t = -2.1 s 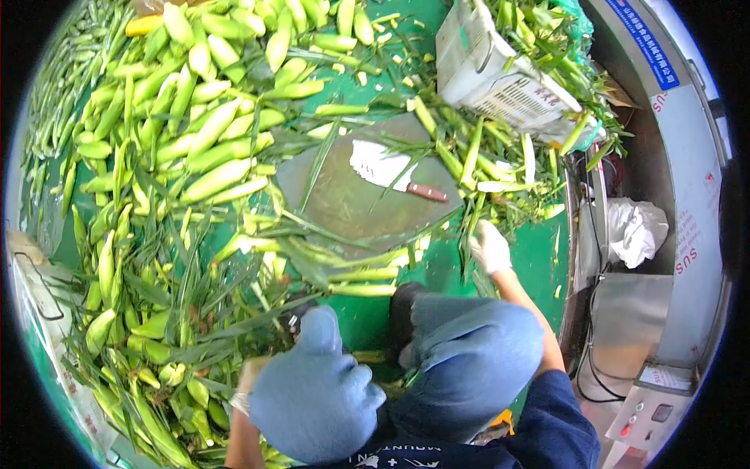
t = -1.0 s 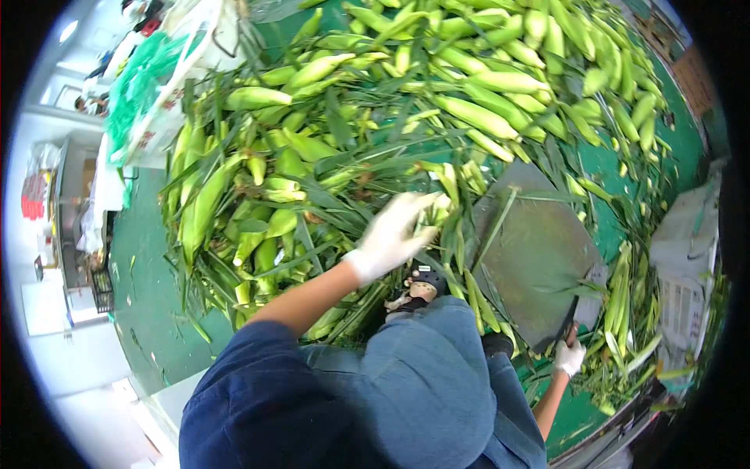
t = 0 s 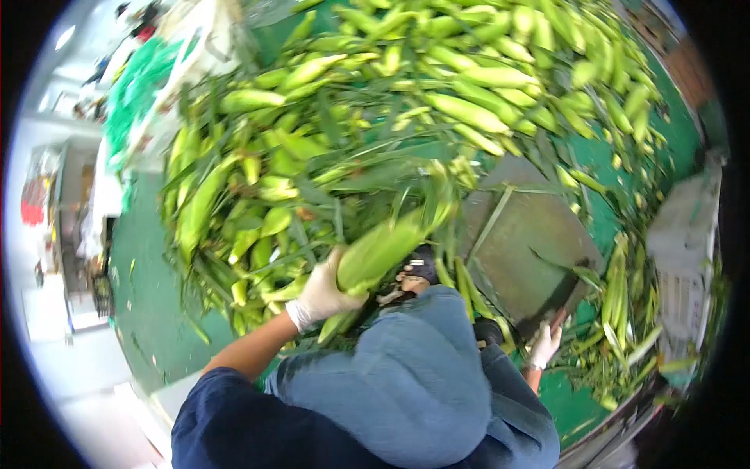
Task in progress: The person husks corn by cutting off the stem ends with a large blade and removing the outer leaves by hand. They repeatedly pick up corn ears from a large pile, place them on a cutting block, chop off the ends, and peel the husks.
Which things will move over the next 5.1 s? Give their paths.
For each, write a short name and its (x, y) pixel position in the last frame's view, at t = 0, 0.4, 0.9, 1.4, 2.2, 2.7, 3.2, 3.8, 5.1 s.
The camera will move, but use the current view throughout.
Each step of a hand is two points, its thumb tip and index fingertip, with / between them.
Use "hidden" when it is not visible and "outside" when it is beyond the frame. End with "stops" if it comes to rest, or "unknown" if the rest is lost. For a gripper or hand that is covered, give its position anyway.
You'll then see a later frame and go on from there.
cleaver with wooden handle: (572, 298) (564, 321) (554, 292) (556, 275) (578, 302) (558, 319) (560, 313) (562, 321) (611, 253)
green ear of corn: (377, 252) (530, 243) (535, 248) (514, 234) (561, 264) (395, 91) hidden hidden hidden
green ear of corn: hidden hidden hidden hidden hidden hidden (348, 314) (358, 290) (506, 230)
left hand: (370, 296)/(358, 255) (518, 247)/(520, 246) (518, 262)/(537, 233) (505, 246)/(520, 226) (561, 281)/(565, 255) (424, 103)/(412, 80) (320, 319)/(314, 315) (361, 314)/(343, 289) (510, 247)/(518, 227)
right hand: (544, 322)/(550, 320) (533, 348)/(540, 350) (529, 321)/(527, 330) (536, 306)/(531, 311) (542, 330)/(532, 339) (538, 345)/(534, 346) (533, 329)/(533, 334) (547, 353)/(541, 362) (561, 289)/(563, 294)

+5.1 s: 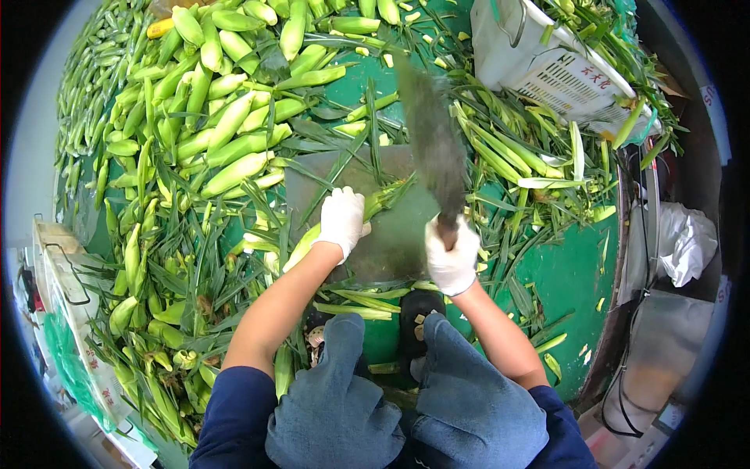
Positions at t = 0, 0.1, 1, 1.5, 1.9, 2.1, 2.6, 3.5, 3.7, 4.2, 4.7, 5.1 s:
cleaver with wooden handle: (436, 147) (407, 207) (463, 219) (385, 164) (568, 257) (555, 264) (493, 244) (417, 199) (479, 186) (448, 225) (535, 193) (415, 217)
green ear of corn: (346, 220) (344, 220) (370, 211) (370, 246) hidden hidden hidden hidden hidden hidden hidden hidden
green ear of corn: (284, 369) (284, 369) (284, 369) (284, 369) (284, 369) (284, 369) (288, 354) (362, 233) (370, 228) (369, 218) (379, 212) (397, 256)
left hand: (367, 225)/(356, 205) (368, 225)/(357, 204) (355, 230)/(349, 200) (368, 266)/(384, 239) (152, 88)/(161, 80) (106, 136)/(123, 118) (302, 379)/(285, 372) (358, 264)/(346, 229) (359, 253)/(350, 219) (370, 240)/(359, 214) (344, 208)/(355, 191) (397, 282)/(398, 246)
right hand: (423, 226)/(434, 223) (423, 245)/(434, 250) (458, 254)/(463, 266) (404, 222)/(415, 213) (559, 291)/(573, 271) (554, 302)/(560, 300) (502, 301)/(506, 298) (433, 232)/(445, 235) (476, 223)/(479, 238) (447, 268)/(452, 278) (485, 235)/(484, 236) (437, 263)/(451, 265)

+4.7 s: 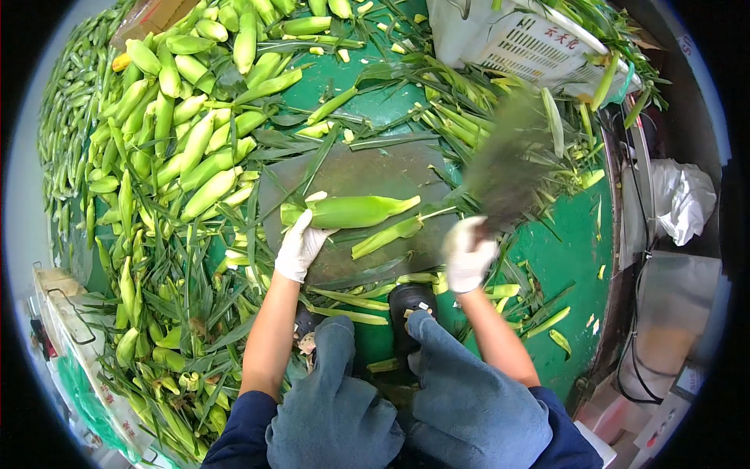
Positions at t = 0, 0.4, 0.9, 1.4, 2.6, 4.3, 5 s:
cleaver with wooden handle: (507, 170) (391, 210) (523, 215) (479, 227) (413, 205) (464, 217) (463, 232)
green ear of corn: (349, 212) (369, 256) (189, 74) hidden hidden hidden hidden
green ear of corn: hidden hidden hidden (195, 356) (344, 213) hidden hidden
left hand: (312, 214)/(323, 195) (374, 281)/(369, 246) (152, 100)/(166, 86) (211, 353)/(196, 350) (288, 222)/(286, 211) (177, 86)/(182, 73) (197, 333)/(185, 340)
right hand: (460, 221)/(459, 222) (420, 254)/(435, 254) (524, 261)/(528, 259) (496, 273)/(503, 272) (428, 248)/(438, 257) (478, 266)/(482, 275) (472, 274)/(477, 284)

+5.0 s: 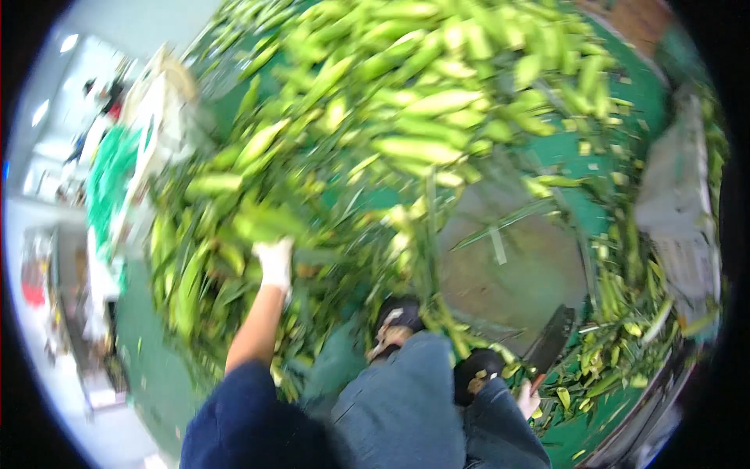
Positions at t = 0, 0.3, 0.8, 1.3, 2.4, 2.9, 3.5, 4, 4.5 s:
cleaver with wooden handle: (550, 345) (562, 329) (554, 270) (669, 271) (558, 327) (555, 346) (520, 322) (552, 281) (533, 283)
green ear of corn: (272, 224) (485, 223) (503, 245) (532, 263) hidden hidden hidden hidden hidden
green ear of corn: hidden hidden hidden hidden hidden (279, 225) (480, 244) (490, 269) (493, 269)
left hand: (292, 240)/(271, 232) (453, 271)/(454, 238) (457, 250)/(462, 232) (534, 300)/(552, 271) (479, 17)/(481, 22) (264, 231)/(268, 212) (462, 277)/(458, 250) (452, 290)/(461, 259) (496, 283)/(493, 259)
right hand: (528, 379)/(524, 389) (537, 370)/(533, 382) (543, 304)/(537, 316) (625, 318)/(616, 326) (537, 364)/(531, 373) (533, 384)/(528, 394) (502, 369)/(508, 369) (535, 324)/(539, 332) (527, 323)/(528, 331)

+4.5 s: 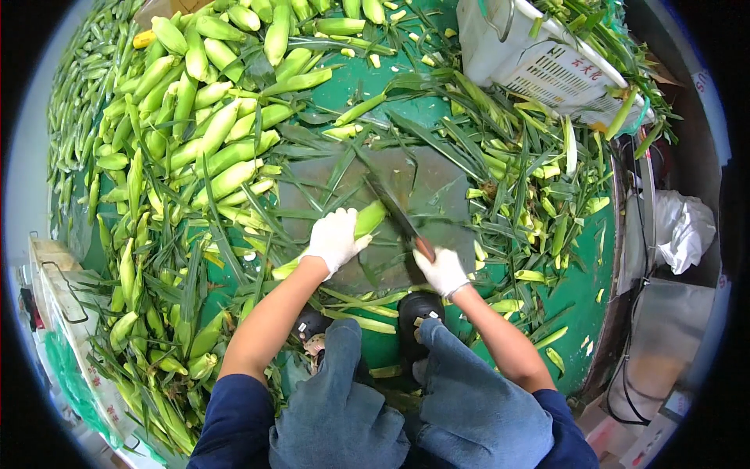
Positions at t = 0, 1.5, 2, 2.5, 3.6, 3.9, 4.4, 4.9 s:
cleaver with wooden handle: (396, 213) (375, 239) (535, 247) (512, 251) (484, 254) (520, 141) (504, 192) (531, 151)
green ear of corn: (352, 229) (349, 271) (311, 213) hidden hidden hidden hidden hidden
green ear of corn: hidden hidden hidden (205, 327) (377, 213) (355, 216) (322, 209) (352, 212)
left hand: (364, 239)/(346, 221) (348, 228)/(362, 238) (288, 196)/(283, 175) (142, 173)/(138, 169) (370, 231)/(355, 206) (305, 244)/(301, 231) (331, 266)/(324, 254) (339, 226)/(337, 202)
right hand: (418, 250)/(429, 254) (400, 277)/(412, 276) (527, 279)/(534, 273) (481, 278)/(487, 282) (479, 296)/(487, 297) (476, 225)/(474, 232) (486, 228)/(490, 234) (453, 216)/(457, 222)

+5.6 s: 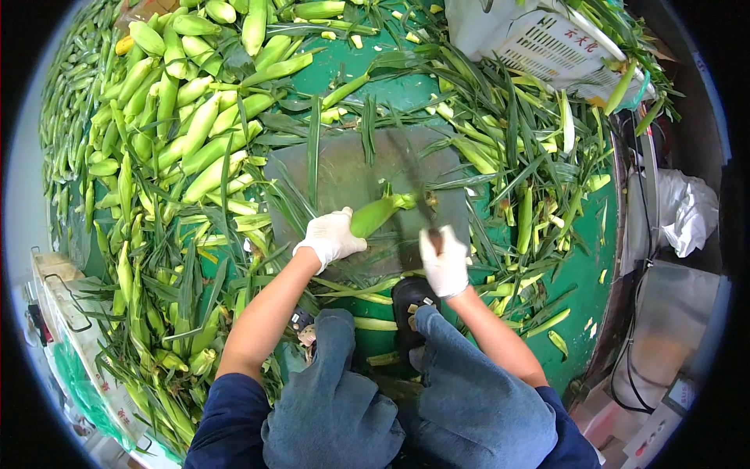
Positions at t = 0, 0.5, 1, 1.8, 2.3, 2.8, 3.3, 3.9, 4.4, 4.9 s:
cleaver with wooden handle: (415, 188) (441, 212) (439, 190) (454, 243) (365, 214) (464, 99) (479, 180) (414, 185) (428, 148) (583, 119)
green ear of corn: (371, 217) (240, 101) hidden hidden hidden hidden hidden hidden hidden hidden
green ear of corn: hidden hidden (242, 313) (356, 179) (336, 216) (332, 209) (356, 184) (353, 206) (362, 181) (348, 208)
left hand: (364, 244)/(349, 222) (220, 83)/(234, 78) (222, 299)/(219, 297) (356, 210)/(333, 172) (317, 247)/(310, 224) (364, 206)/(352, 176) (344, 182)/(333, 154) (331, 212)/(317, 201) (305, 202)/(309, 196) (312, 226)/(301, 216)
right hand: (427, 239)/(437, 243) (445, 266)/(448, 269) (450, 236)/(450, 243) (453, 290)/(461, 293) (406, 248)/(417, 244) (434, 193)/(443, 196) (473, 222)/(476, 229) (420, 230)/(429, 235) (439, 210)/(451, 224) (540, 170)/(527, 189)

